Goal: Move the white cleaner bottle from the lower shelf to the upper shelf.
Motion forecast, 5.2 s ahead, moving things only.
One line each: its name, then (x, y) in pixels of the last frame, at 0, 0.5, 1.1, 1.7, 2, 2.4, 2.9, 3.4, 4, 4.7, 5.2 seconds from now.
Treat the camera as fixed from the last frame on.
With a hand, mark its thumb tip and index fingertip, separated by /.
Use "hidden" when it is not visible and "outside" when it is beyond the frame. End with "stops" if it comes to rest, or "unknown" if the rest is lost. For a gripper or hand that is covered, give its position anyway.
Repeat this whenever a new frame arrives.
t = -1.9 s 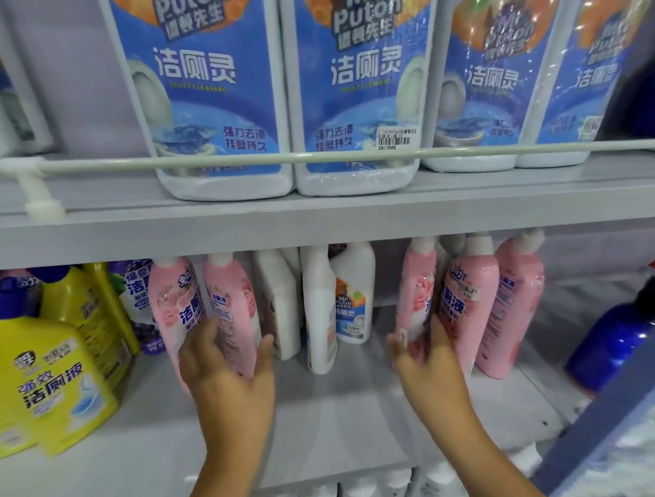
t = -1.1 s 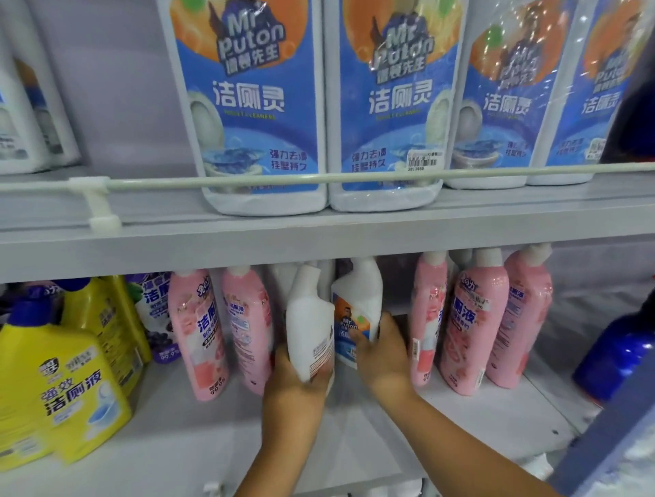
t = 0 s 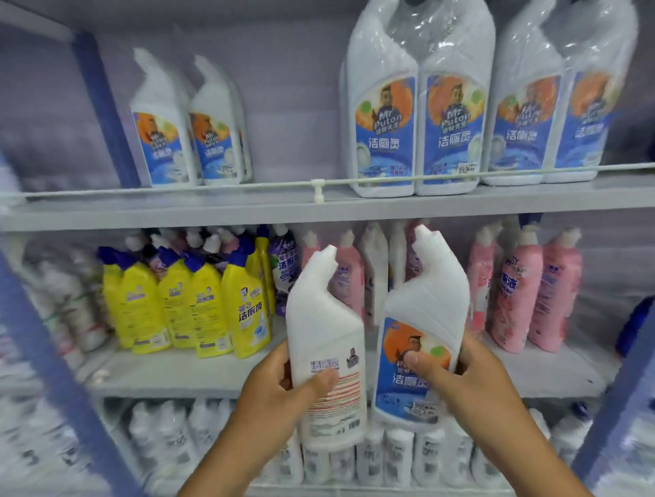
white toilet cleaner bottle: (325, 354) (109, 198) (73, 83) (124, 130) (129, 133) (127, 132) (131, 130) (143, 133) (139, 129) (149, 132) (149, 132)
white toilet cleaner bottle: (422, 330) (255, 182) (159, 80) (195, 126) (195, 126) (201, 128) (200, 128) (198, 126) (200, 126) (202, 126) (195, 124)
left hand: (330, 374)/(323, 347) (105, 247)/(123, 209) (76, 94)/(83, 82) (123, 133)/(131, 121) (91, 67)/(108, 67) (94, 51)/(116, 64) (133, 49)/(133, 59) (144, 88)/(133, 74) (145, 137)/(122, 88) (145, 159)/(136, 133) (135, 136)/(132, 133)
right hand: (408, 355)/(414, 327) (248, 220)/(250, 181) (151, 91)/(165, 79) (183, 129)/(202, 127) (183, 89)/(202, 96) (185, 53)/(193, 57) (179, 79)/(197, 59) (180, 78)/(192, 61) (200, 131)/(210, 128) (209, 150)/(209, 141) (207, 137)/(221, 137)

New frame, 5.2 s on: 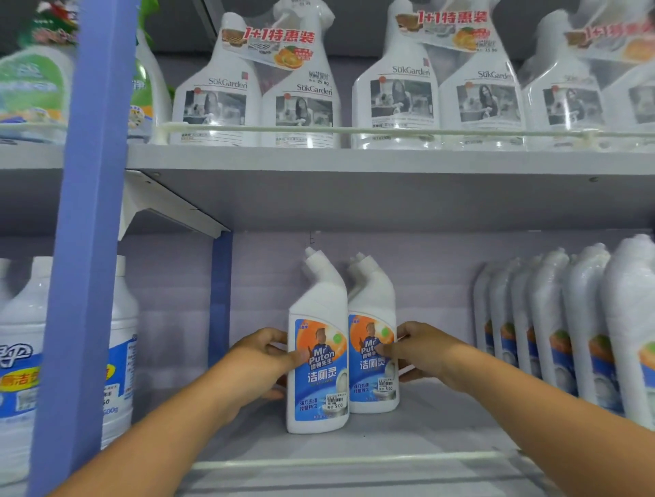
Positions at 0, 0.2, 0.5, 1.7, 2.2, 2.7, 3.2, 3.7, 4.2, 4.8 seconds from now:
white toilet cleaner bottle: (372, 336) (371, 335) (357, 333) stops
left hand: (306, 352)/(295, 344) (305, 336)/(287, 336) (347, 330)/(305, 315) outside outside outside outside outside outside outside
right hand: (374, 348)/(382, 345) (382, 344)/(396, 338) (472, 342)/(465, 331) outside outside outside outside outside outside outside

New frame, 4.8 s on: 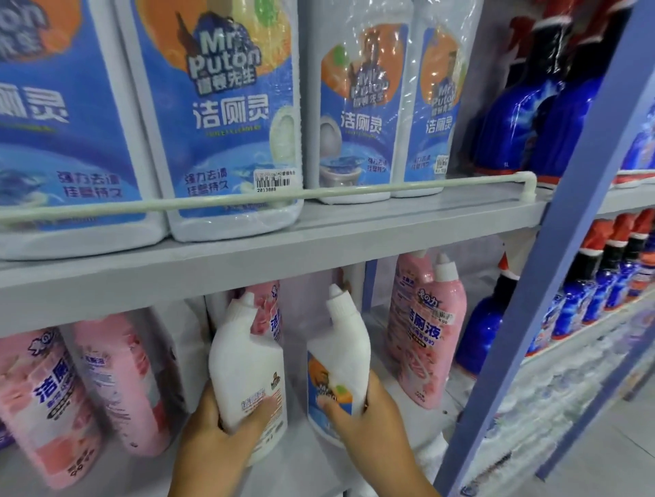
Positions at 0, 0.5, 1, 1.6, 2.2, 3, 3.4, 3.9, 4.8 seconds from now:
white toilet cleaner bottle: (248, 377) (240, 394) outside hidden hidden outside outside outside outside
white toilet cleaner bottle: (339, 367) (357, 400) outside hidden hidden hidden hidden hidden outside
left hand: (274, 406)/(242, 371) (243, 488)/(221, 455) unknown

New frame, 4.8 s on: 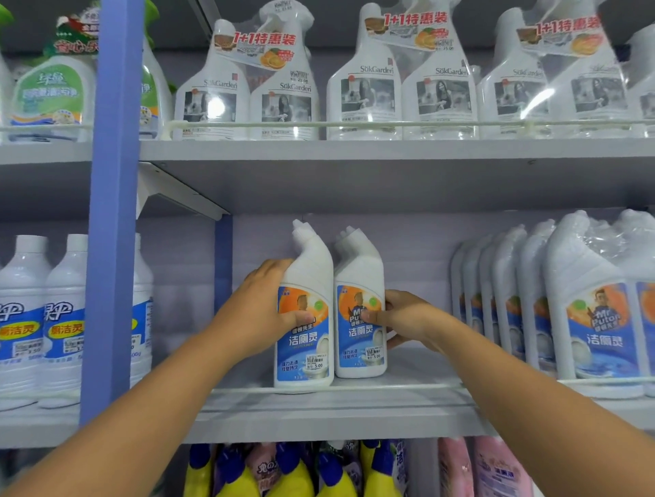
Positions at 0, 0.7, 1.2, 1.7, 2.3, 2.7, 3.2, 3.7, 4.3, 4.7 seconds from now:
white toilet cleaner bottle: (528, 483) (528, 483) (528, 483) (528, 483) (528, 483) (528, 483) (528, 483) (525, 477) outside outside
white toilet cleaner bottle: (538, 463) (538, 463) (538, 463) (538, 463) (538, 463) (538, 463) (538, 463) (540, 467) (552, 484) outside
pink cleaner bottle: outside outside outside outside outside (495, 488) (474, 475) (465, 460) stops
pink cleaner bottle: (593, 456) (593, 456) (593, 456) (593, 456) (593, 456) (603, 481) (622, 476) (623, 483) stops
left hand: (316, 314)/(301, 263) (300, 312)/(286, 299) (307, 331)/(265, 284) outside/(425, 484) outside outside/(473, 467) (508, 489)/(463, 458) (553, 496)/(508, 448) outside/(482, 480) outside
right hand: (359, 313)/(361, 309) (360, 324)/(359, 316) (393, 298)/(412, 284) outside/(548, 476) outside (592, 495)/(604, 475) (611, 487)/(607, 459) (543, 475)/(541, 454) outside/(553, 482) outside

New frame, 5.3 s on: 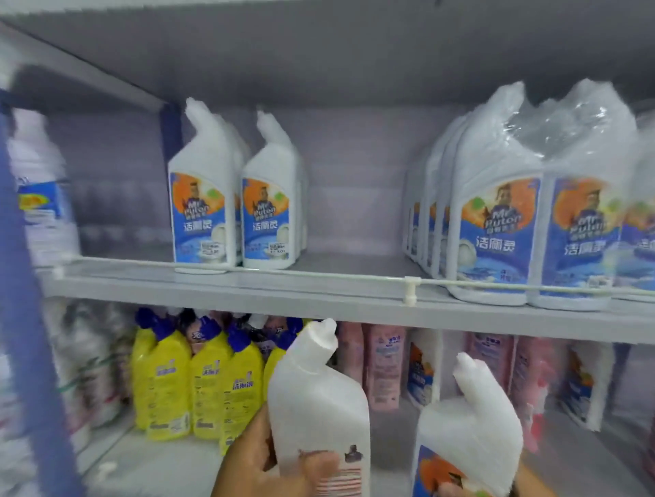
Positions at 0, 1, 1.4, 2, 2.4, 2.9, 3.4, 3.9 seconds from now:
white toilet cleaner bottle: (319, 425) (274, 192) (278, 203) (274, 205) (272, 206) (247, 198) (191, 195) (181, 197)
white toilet cleaner bottle: (468, 446) (376, 190) (370, 209) (370, 208) (371, 208) (369, 207) (308, 205) (274, 202)
left hand: outside/(315, 391) (282, 187)/(274, 174) (270, 159)/(269, 165) (295, 107)/(278, 120) (298, 81)/(276, 116) (274, 138)/(257, 144) (214, 129)/(196, 141) (191, 152)/(172, 138)
right hand: (431, 415)/(458, 352) (351, 189)/(365, 175) (351, 195)/(359, 202) (355, 132)/(369, 131) (355, 137)/(367, 134) (355, 136)/(366, 134) (292, 130)/(305, 131) (257, 131)/(273, 131)

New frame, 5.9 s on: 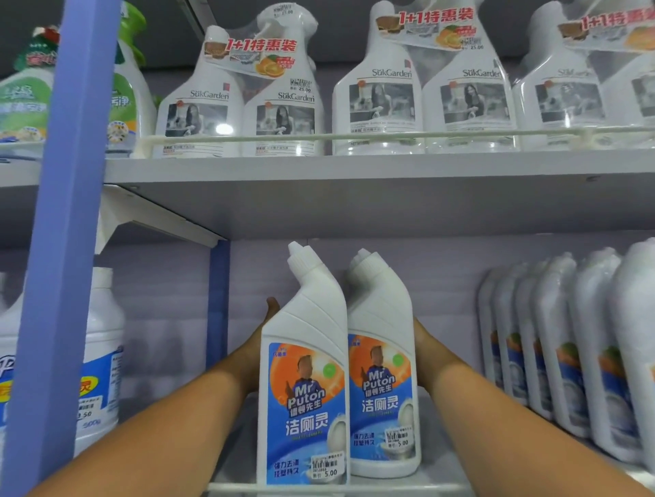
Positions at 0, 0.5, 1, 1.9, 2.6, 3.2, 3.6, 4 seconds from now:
white toilet cleaner bottle: hidden hidden (308, 366) (308, 353) (277, 314) (277, 314) hidden hidden
white toilet cleaner bottle: hidden hidden (381, 364) (381, 368) (426, 414) hidden hidden hidden

